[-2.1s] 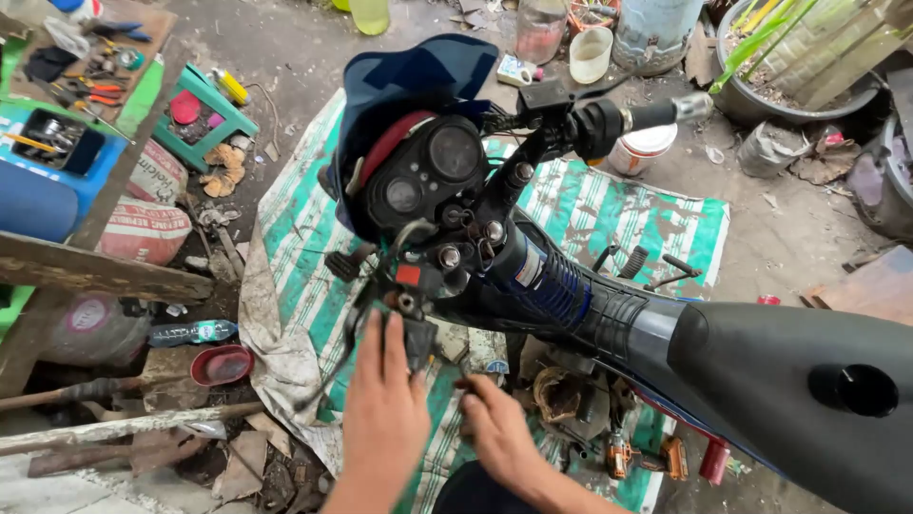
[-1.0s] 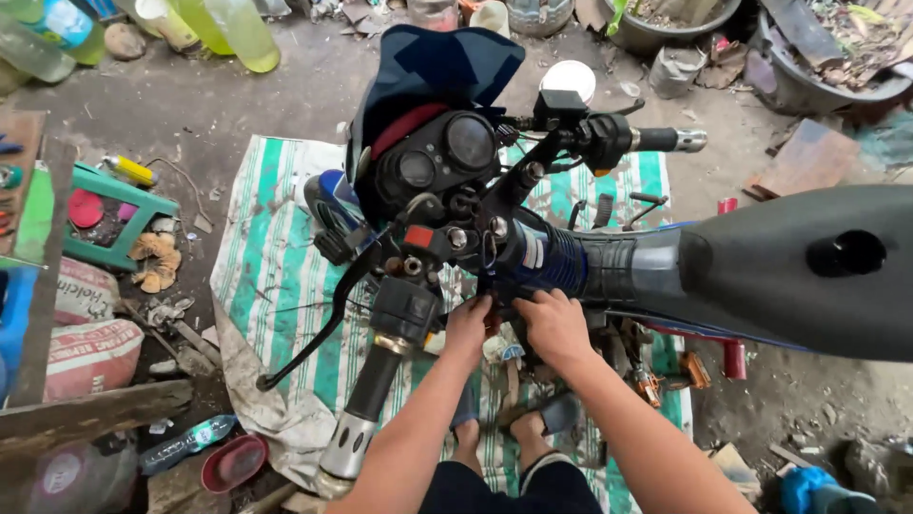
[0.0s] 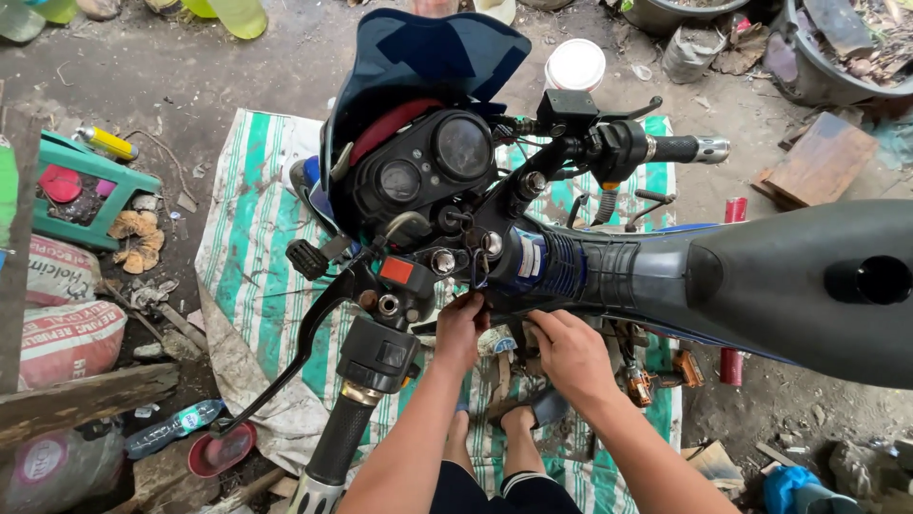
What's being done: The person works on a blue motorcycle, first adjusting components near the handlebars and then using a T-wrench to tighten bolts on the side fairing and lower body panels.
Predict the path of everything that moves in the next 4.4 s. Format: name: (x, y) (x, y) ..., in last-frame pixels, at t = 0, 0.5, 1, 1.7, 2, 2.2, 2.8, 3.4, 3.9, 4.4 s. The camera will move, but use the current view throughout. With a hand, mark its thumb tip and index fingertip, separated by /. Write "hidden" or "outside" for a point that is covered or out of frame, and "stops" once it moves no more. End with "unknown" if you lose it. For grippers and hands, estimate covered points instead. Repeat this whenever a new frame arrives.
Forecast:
right hand: (538, 326)/(530, 312) (527, 310)/(518, 301) (523, 323)/(532, 300) (535, 329)/(534, 317) (535, 315)/(531, 305) (526, 324)/(518, 311) (505, 301)/(502, 292) (529, 315)/(525, 308) (544, 316)/(540, 307) (533, 317)/(523, 311)

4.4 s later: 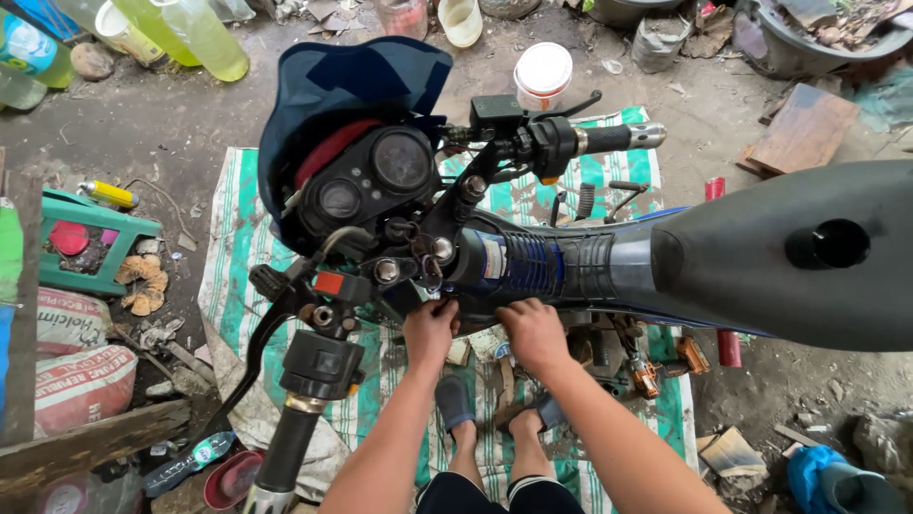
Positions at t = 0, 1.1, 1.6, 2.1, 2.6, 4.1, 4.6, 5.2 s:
motorcycle handlebar assembly with gauges and visor: (397, 230) (470, 208) (487, 197) (463, 214) (449, 224) (459, 213) (455, 216) (458, 223)
left hand: (453, 301)/(452, 305) (666, 139)/(627, 68) (674, 131)/(618, 76) (676, 132)/(623, 77) (674, 139)/(620, 79) (673, 138)/(620, 81) (670, 138)/(620, 82) (678, 138)/(626, 82)
right hand: (505, 318)/(496, 313) (563, 275)/(561, 270) (559, 273)/(556, 270) (564, 295)/(567, 283) (566, 279)/(565, 275) (563, 275)/(561, 273) (563, 308)/(576, 305) (556, 314)/(556, 312)

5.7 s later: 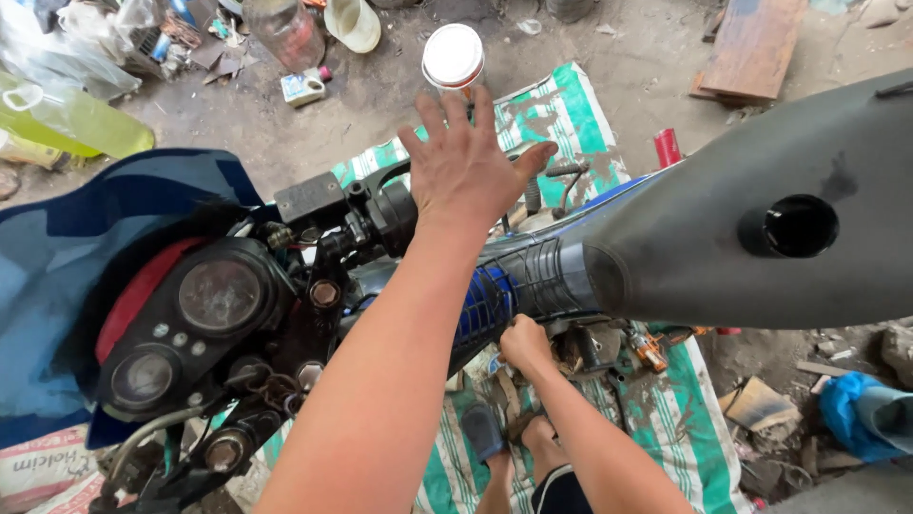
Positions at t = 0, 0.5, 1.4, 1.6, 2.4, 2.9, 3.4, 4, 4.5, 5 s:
small black plastic cup: (792, 227) (792, 227) (792, 227) (792, 227) (792, 227) (792, 227) (792, 227) (805, 274) (834, 353) (797, 420)
dark L-shaped hex key: (511, 314) (531, 303) (731, 485) (772, 495) outside outside (895, 324) (902, 346) (912, 370) outside
left hand: (551, 144)/(477, 86) (535, 142)/(466, 89) (753, 200)/(732, 211) (737, 211)/(720, 224) (727, 204)/(727, 229) (697, 207)/(712, 228) (694, 254)/(699, 242) (782, 282)/(736, 266) (773, 332)/(737, 375) (787, 396)/(741, 444)
right hand: (512, 332)/(510, 329) (527, 311)/(525, 311) (714, 483)/(695, 483) (757, 502)/(741, 504) outside outside (866, 335)/(841, 303) (805, 280)/(787, 293) (858, 382)/(856, 372) (765, 427)/(780, 442)

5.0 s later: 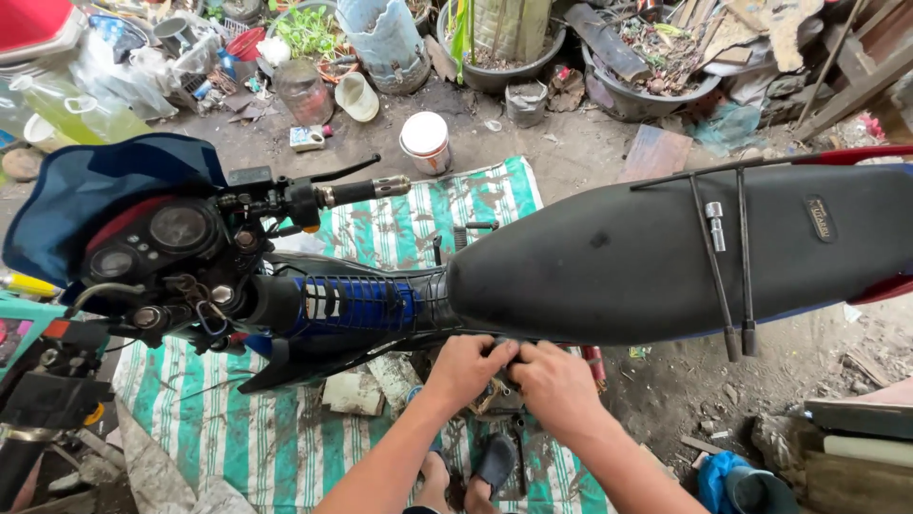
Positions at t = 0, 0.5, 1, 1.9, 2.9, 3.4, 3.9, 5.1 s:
small black plastic cup: (505, 348) (493, 339) (537, 306) (521, 326) (522, 324) (523, 311) (531, 324) (511, 323)
dark L-shaped hex key: (582, 321) (594, 320) (605, 319) hidden hidden hidden hidden hidden
small bolt with blue washer: hidden (529, 362) (559, 315) hidden hidden hidden hidden hidden
left hand: (514, 342)/(482, 370) (482, 318)/(447, 348) (518, 289)/(516, 313) (538, 327)/(488, 328) (508, 319)/(504, 334) (519, 321)/(516, 313) (543, 336)/(515, 322) (499, 326)/(489, 330)
right hand: (522, 381)/(527, 391) (517, 351)/(512, 345) (571, 314)/(565, 312) (539, 366)/(535, 372) (549, 365)/(534, 354) (540, 336)/(553, 355) (541, 347)/(548, 355) (503, 345)/(498, 351)

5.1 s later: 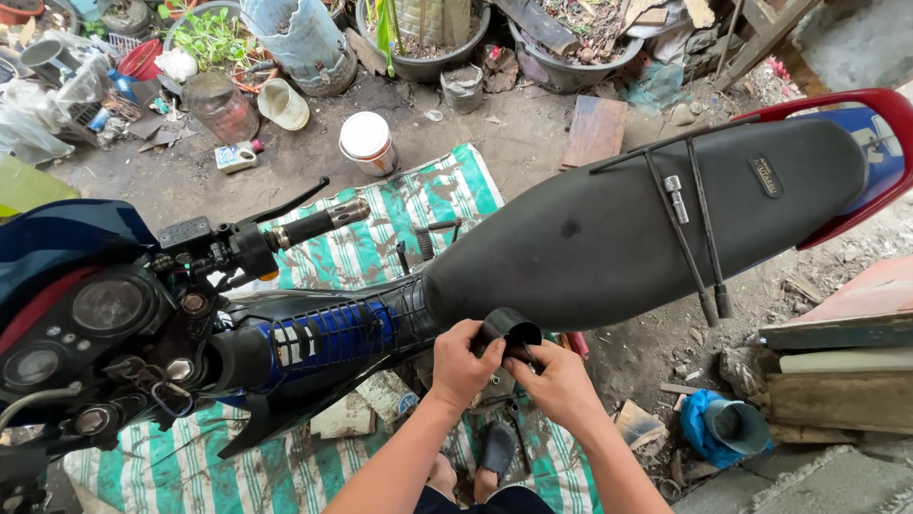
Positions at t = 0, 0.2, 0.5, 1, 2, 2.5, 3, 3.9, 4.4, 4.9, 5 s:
small black plastic cup: (511, 334) (516, 331) (521, 301) (519, 255) stops
dark L-shaped hex key: hidden (536, 357) (627, 355) (617, 450) (492, 456) outside outside outside outside (447, 510) (453, 483)
small bolt with blue washer: hidden hidden (603, 340) (591, 440) (441, 448) (334, 509) outside outside outside outside (397, 505)
left hand: (499, 339)/(488, 344) (502, 329)/(485, 352) (507, 293)/(490, 323) (499, 243)/(486, 244) (441, 456)/(441, 428) (316, 512)/(346, 504) outside outside outside outside/(411, 513) (395, 508)/(400, 492)
right hand: (508, 360)/(503, 366) (518, 355)/(519, 371) (613, 336)/(614, 372) (601, 434)/(595, 441) (479, 411)/(446, 420) outside/(379, 506) outside outside outside outside (439, 493)/outside

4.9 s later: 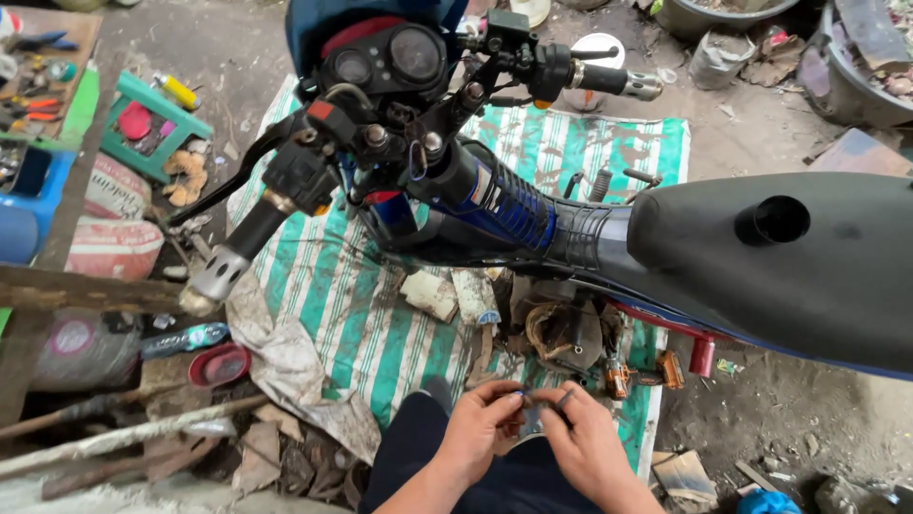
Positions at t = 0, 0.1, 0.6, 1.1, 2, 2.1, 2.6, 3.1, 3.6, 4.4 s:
dark L-shaped hex key: (564, 401) (567, 387) (502, 310) (491, 320) (488, 301) (489, 301) (492, 303) (492, 290) (496, 285) (501, 282)
small bolt with blue washer: (519, 393) (501, 374) (494, 295) (501, 283) (492, 266) (492, 267) (496, 271) (500, 260) (502, 249) (501, 242)
left hand: (516, 392)/(521, 385) (501, 375)/(506, 367) (490, 295)/(494, 291) (497, 282)/(505, 281) (487, 270)/(493, 262) (487, 271)/(492, 262) (492, 273)/(497, 266) (497, 262)/(500, 259) (502, 255)/(500, 253) (499, 247)/(504, 246)
right hand: (542, 404)/(530, 398) (552, 386)/(538, 406) (508, 330)/(499, 321) (500, 316)/(491, 317) (490, 309)/(496, 323) (489, 310)/(496, 324) (493, 310)/(497, 324) (489, 298)/(493, 311) (495, 284)/(494, 296) (499, 287)/(498, 297)

